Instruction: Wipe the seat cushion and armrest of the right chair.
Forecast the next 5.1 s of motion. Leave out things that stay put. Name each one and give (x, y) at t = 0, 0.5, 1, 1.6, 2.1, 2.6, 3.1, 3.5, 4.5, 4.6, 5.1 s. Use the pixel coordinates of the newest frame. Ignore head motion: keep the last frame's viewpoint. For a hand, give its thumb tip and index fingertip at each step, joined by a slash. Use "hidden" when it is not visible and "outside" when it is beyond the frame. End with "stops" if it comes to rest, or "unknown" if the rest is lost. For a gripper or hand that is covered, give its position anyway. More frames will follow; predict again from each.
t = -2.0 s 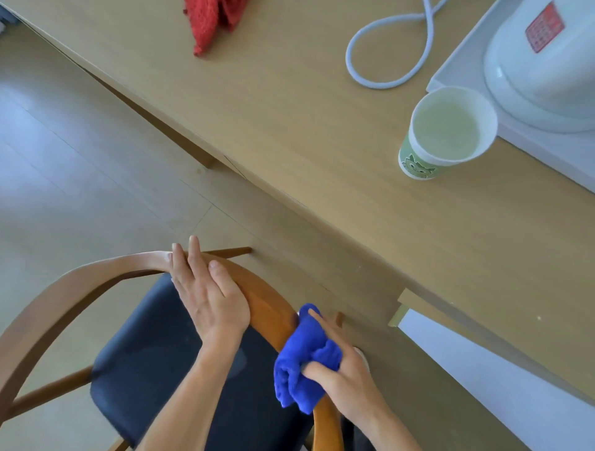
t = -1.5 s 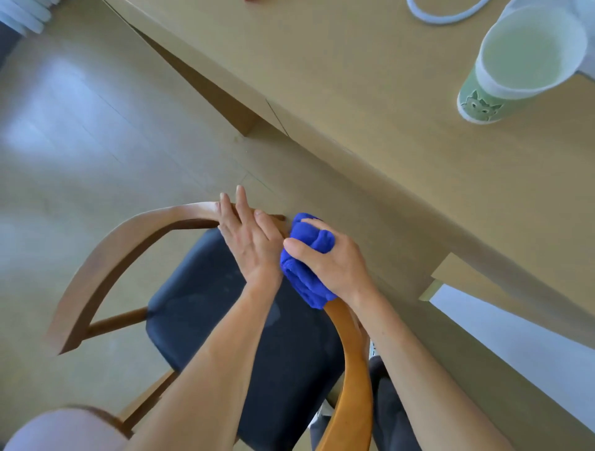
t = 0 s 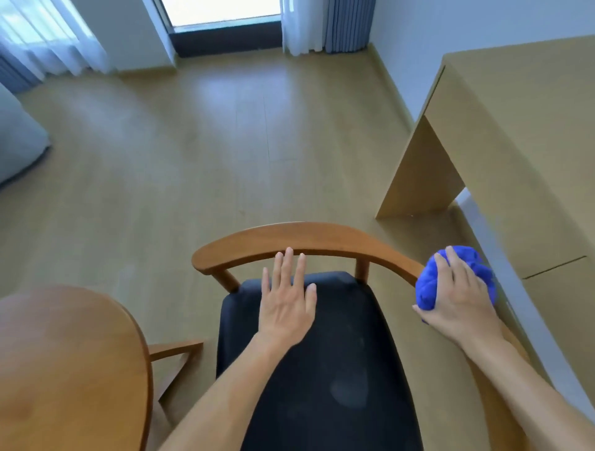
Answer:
blue cleaning cloth: (453, 276) (336, 225) (328, 224) (199, 248) (442, 282) outside (345, 360) (345, 358) (372, 324) (359, 328) (394, 391)
left hand: (311, 283)/(300, 251) (212, 244)/(205, 229) (208, 246)/(207, 232) (172, 252)/(172, 244) (221, 267)/(215, 242) (227, 334)/(228, 303) (264, 373)/(258, 341) (255, 380)/(256, 351) (253, 384)/(251, 360) (251, 382)/(251, 359) (242, 399)/(240, 369)
right hand: (418, 315)/(439, 266) (305, 248)/(316, 217) (320, 259)/(323, 224) (208, 285)/(192, 260) (428, 331)/(432, 289) outside/(333, 424) (322, 372)/(350, 342) (325, 371)/(329, 342) (369, 321)/(375, 305) (349, 331)/(360, 315) (390, 394)/(394, 372)

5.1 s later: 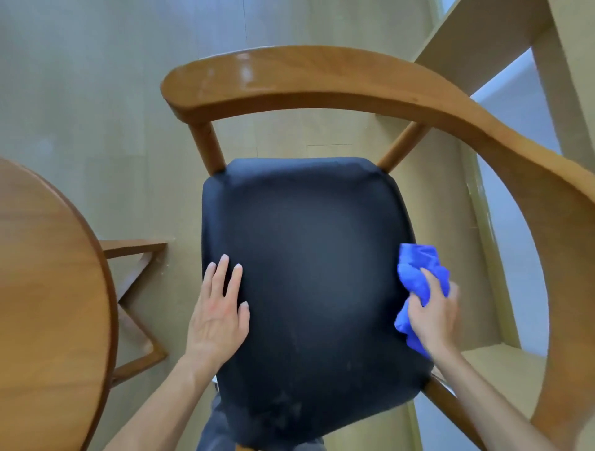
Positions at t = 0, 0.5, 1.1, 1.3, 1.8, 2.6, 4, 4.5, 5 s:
blue cleaning cloth: (419, 290) (297, 378) (252, 429) (325, 394) (415, 333) hidden hidden hidden hidden
left hand: (242, 302)/(236, 268) (236, 299)/(239, 263) (239, 304)/(240, 264) (235, 304)/(239, 264) (291, 325)/(293, 292) unknown
right hand: (416, 293)/(418, 272) (322, 387)/(297, 377) outside/(244, 450) (358, 405)/(329, 402) (411, 340)/(414, 315) unknown

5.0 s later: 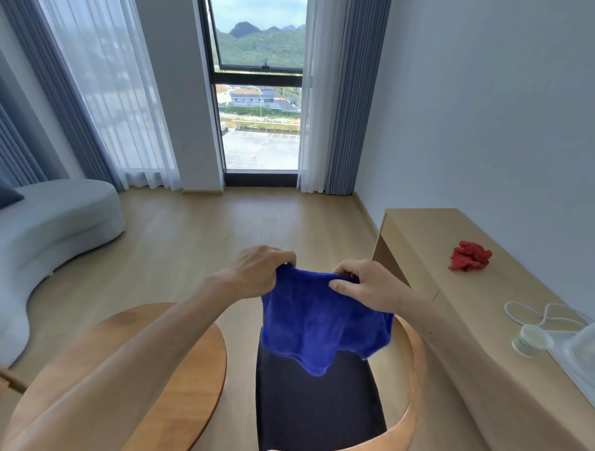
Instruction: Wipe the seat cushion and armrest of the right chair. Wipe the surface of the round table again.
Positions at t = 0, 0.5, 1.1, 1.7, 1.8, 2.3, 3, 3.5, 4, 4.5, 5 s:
blue cleaning cloth: (322, 316) (316, 323) (292, 325) (287, 356) (291, 346) (300, 332) (163, 402) (104, 362) (128, 405) (133, 410) (184, 361)
left hand: (268, 262)/(291, 268) (278, 286)/(283, 292) (272, 285)/(269, 287) (269, 300)/(259, 299) (264, 296)/(255, 300) (263, 305)/(244, 301) (111, 394)/(101, 395) (65, 368)/(70, 363) outside/(69, 448) (80, 404)/(79, 398) (83, 375)/(86, 364)
right hand: (332, 278)/(328, 284) (326, 284)/(313, 281) (317, 318)/(310, 312) (319, 318)/(314, 324) (324, 309)/(320, 316) (326, 287)/(312, 283) (187, 353)/(175, 360) (135, 349)/(129, 349) (132, 445)/(130, 431) (94, 409)/(130, 390) (168, 346)/(195, 341)

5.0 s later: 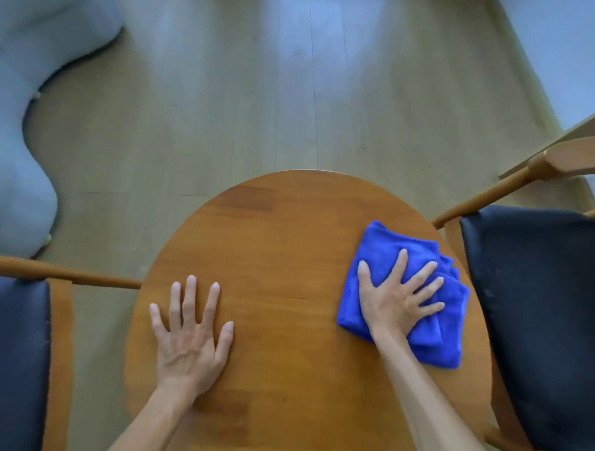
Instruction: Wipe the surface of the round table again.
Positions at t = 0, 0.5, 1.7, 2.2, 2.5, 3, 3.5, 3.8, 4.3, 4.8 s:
blue cleaning cloth: (405, 295) (346, 363) (243, 237) (411, 294) (302, 324) (321, 325) (446, 400) (287, 422) (276, 424) (227, 339)
left hand: (229, 317)/(213, 286) (214, 324)/(210, 290) (213, 320)/(205, 304) (210, 319)/(205, 288) (200, 324)/(195, 288) (194, 321)/(192, 288) (188, 360)/(177, 322) (189, 359)/(178, 322) outside/(296, 390) (260, 359)/(245, 310)
right hand: (362, 264)/(402, 253) (303, 378)/(322, 323) (198, 244)/(225, 210) (371, 269)/(409, 265) (266, 337)/(286, 292) (277, 307)/(323, 287) (404, 380)/(437, 361) (232, 418)/(280, 376) (398, 379)/(408, 348) (399, 379)/(411, 346)

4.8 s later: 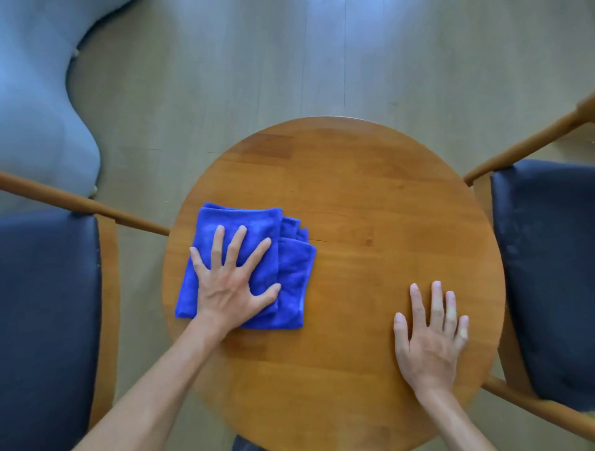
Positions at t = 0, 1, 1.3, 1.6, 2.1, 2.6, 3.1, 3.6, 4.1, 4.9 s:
blue cleaning cloth: (245, 268) (302, 405) (292, 358) (270, 311) (364, 360) (440, 349) (334, 363) (436, 275) (442, 253) (377, 156)
left hand: (275, 287)/(262, 245) (317, 413)/(316, 376) (314, 385)/(317, 336) (306, 330)/(285, 289) (253, 320)/(242, 288) (256, 319)/(243, 284) (247, 290)/(241, 258) (245, 281)/(237, 249) (245, 280)/(238, 249) (247, 274)/(238, 249)
right hand: (404, 315)/(420, 288) (408, 314)/(419, 287) (412, 315)/(419, 288) (407, 314)/(417, 287) (295, 347)/(325, 312) (389, 347)/(405, 311) (278, 364)/(298, 323) (389, 253)/(426, 236) (397, 251)/(423, 224) (342, 159)/(361, 135)

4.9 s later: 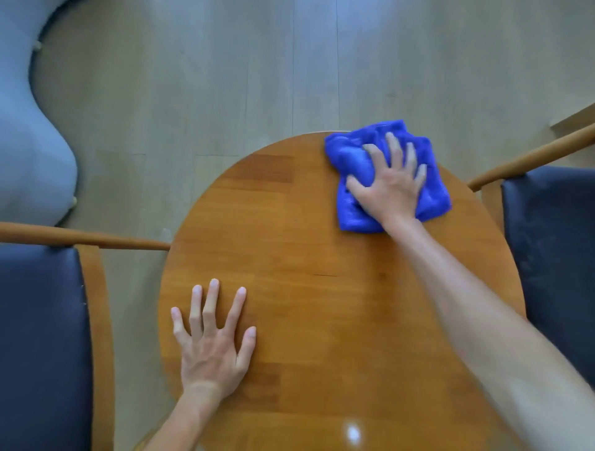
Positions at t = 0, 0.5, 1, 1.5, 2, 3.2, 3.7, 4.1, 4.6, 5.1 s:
blue cleaning cloth: (387, 178) (239, 231) (231, 258) (233, 339) (211, 285) (364, 447) (423, 407) (462, 265) (480, 287) (347, 365)
left hand: (250, 319)/(238, 287) (247, 330)/(236, 298) (228, 220)/(229, 230) (266, 337)/(243, 295) (237, 275)/(213, 244) (341, 396)/(329, 357) (259, 322)/(239, 286) (260, 322)/(239, 287) (261, 318)/(240, 287) (242, 331)/(233, 291)
right hand: (349, 182)/(368, 152) (199, 253)/(211, 218) (362, 268)/(372, 241) (363, 267)/(376, 240) (363, 266)/(375, 238) (376, 392)/(379, 350) (379, 404)/(396, 357) (413, 244)/(449, 226) (433, 263)/(470, 244) (317, 393)/(316, 343)

